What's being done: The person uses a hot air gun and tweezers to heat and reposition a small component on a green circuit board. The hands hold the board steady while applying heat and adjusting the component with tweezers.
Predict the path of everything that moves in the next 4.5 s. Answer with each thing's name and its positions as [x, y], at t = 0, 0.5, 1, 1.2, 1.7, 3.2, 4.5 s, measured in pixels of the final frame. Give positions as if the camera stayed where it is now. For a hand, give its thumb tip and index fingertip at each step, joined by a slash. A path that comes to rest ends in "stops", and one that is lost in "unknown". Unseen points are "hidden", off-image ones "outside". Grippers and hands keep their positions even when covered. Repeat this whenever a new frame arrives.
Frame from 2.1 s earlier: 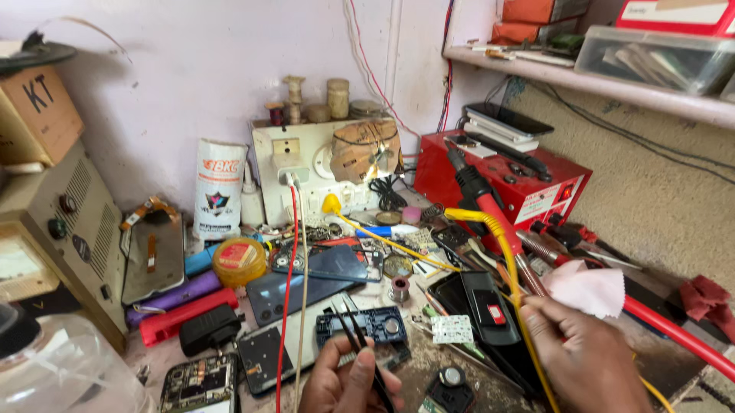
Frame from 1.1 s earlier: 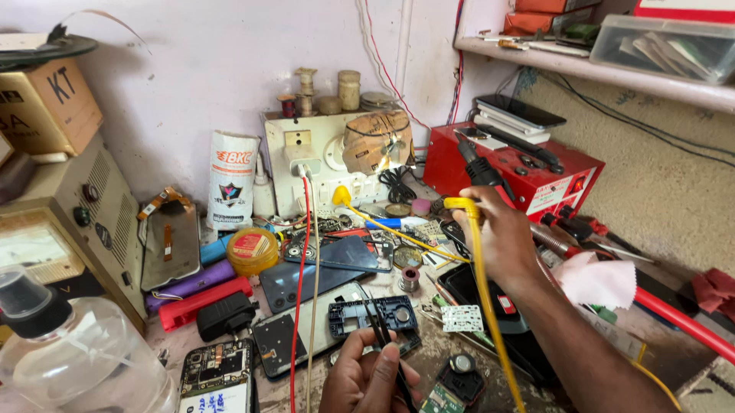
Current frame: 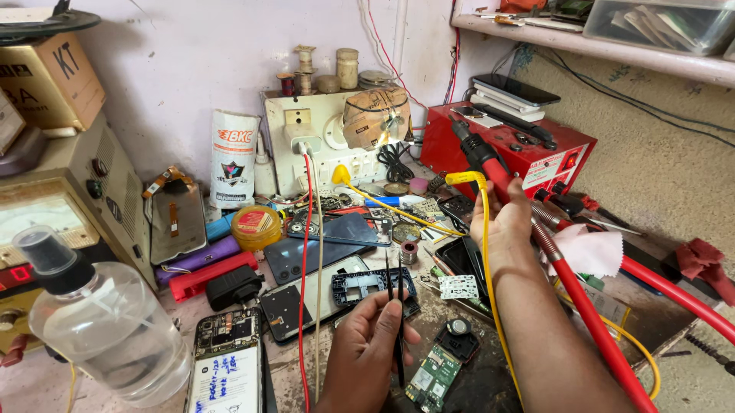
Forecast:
red and black hot air gun: [489, 164] [585, 129] [679, 328] [674, 369] [606, 382] [591, 370] [597, 353]
black tweezers: [396, 315] [399, 317] [414, 339] [395, 304] [411, 298] [400, 309] [393, 207]
left hand: [396, 303]/[410, 298] [397, 309]/[394, 280] [391, 332]/[419, 316] [399, 354]/[406, 309] [382, 317]/[428, 307] [412, 315]/[410, 301] [408, 212]/[401, 209]
right hand: [522, 180]/[504, 181] [629, 151]/[612, 152] [708, 373]/[667, 327] [704, 391]/[645, 340] outside/[593, 353] outside/[578, 338] [622, 391]/[638, 361]

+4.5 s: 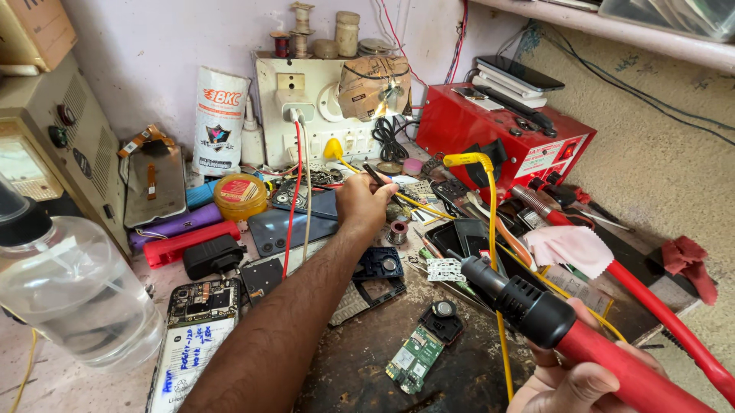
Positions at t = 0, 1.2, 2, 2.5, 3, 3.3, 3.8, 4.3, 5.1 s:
red and black hot air gun: [577, 337] [570, 334] [570, 333] [571, 333] [569, 333] [571, 334] [573, 336] [520, 328] [534, 304]
black tweezers: [380, 181] [378, 181] [377, 179] [374, 177] [380, 179] [380, 180] [378, 177] [335, 237] [347, 321]
left hand: [395, 187]/[389, 184] [393, 187]/[385, 188] [394, 185]/[388, 188] [393, 183]/[387, 186] [398, 189]/[390, 188] [398, 188]/[391, 188] [395, 176]/[391, 179] [349, 242]/[352, 241] [363, 331]/[359, 328]
right hand: [600, 374]/[616, 347] [592, 369]/[595, 340] [593, 366]/[596, 338] [591, 368]/[593, 341] [591, 369]/[594, 341] [592, 369]/[592, 343] [598, 374]/[599, 344] [514, 357]/[514, 334] [562, 345]/[577, 286]

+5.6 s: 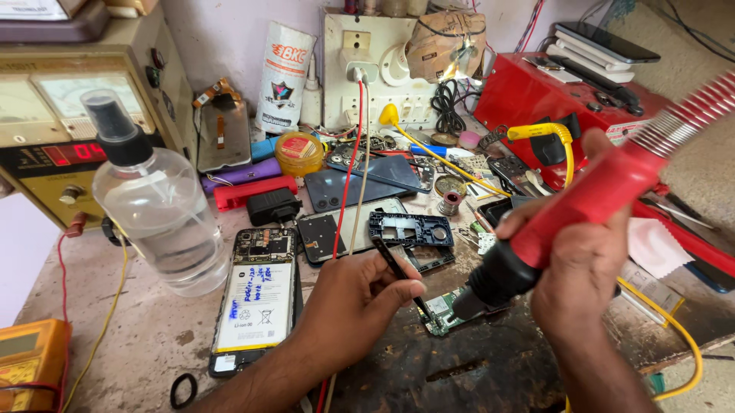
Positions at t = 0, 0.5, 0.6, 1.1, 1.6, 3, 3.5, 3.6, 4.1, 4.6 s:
red and black hot air gun: [549, 232] [520, 214] [523, 216] [522, 213] [525, 210] [511, 210] stops
black tweezers: [402, 276] [395, 275] [393, 276] [398, 275] [400, 276] [409, 284] [411, 284] [412, 285] stops
left hand: [417, 288]/[410, 285] [412, 288]/[408, 284] [412, 286]/[407, 283] [415, 285]/[411, 281] [413, 284]/[411, 280] [423, 297]/[417, 293] [425, 296]/[419, 293] [426, 297]/[419, 293] [431, 301]/[421, 294] [433, 302]/[423, 297]
right hand: [589, 233]/[589, 151] [551, 198]/[548, 127] [554, 198]/[553, 135] [564, 209]/[560, 148] [567, 204]/[569, 148] [533, 204]/[544, 150] [528, 205]/[546, 152] [528, 204]/[544, 152] [530, 205]/[551, 150] [528, 204]/[543, 154]

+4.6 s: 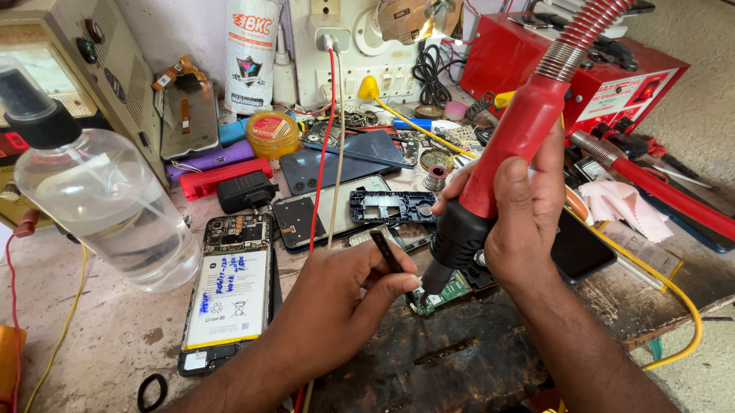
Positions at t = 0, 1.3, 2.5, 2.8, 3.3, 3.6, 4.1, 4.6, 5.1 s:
black tweezers: [395, 266] [397, 276] [379, 311] [376, 311] [366, 285] stops
left hand: [414, 280]/[403, 276] [418, 292]/[403, 282] [405, 320]/[394, 312] [404, 319]/[391, 315] [389, 298]/[379, 290] [387, 303]/[374, 290] [391, 306]/[382, 295] stops

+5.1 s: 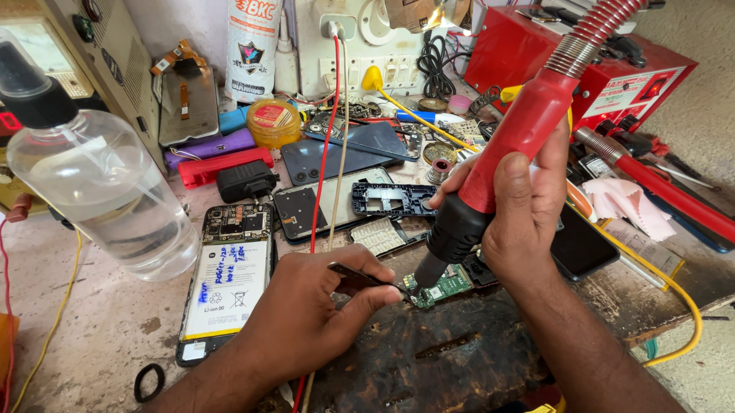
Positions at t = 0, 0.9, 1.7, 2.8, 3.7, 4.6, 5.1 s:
black tweezers: [370, 279] [372, 286] [367, 275] [352, 253] [352, 282] [364, 287] [365, 287]
left hand: [393, 296]/[385, 283] [398, 299]/[387, 290] [392, 296]/[379, 279] [364, 259]/[360, 259] [303, 294]/[333, 275] [349, 296]/[356, 283] [347, 293]/[358, 281]

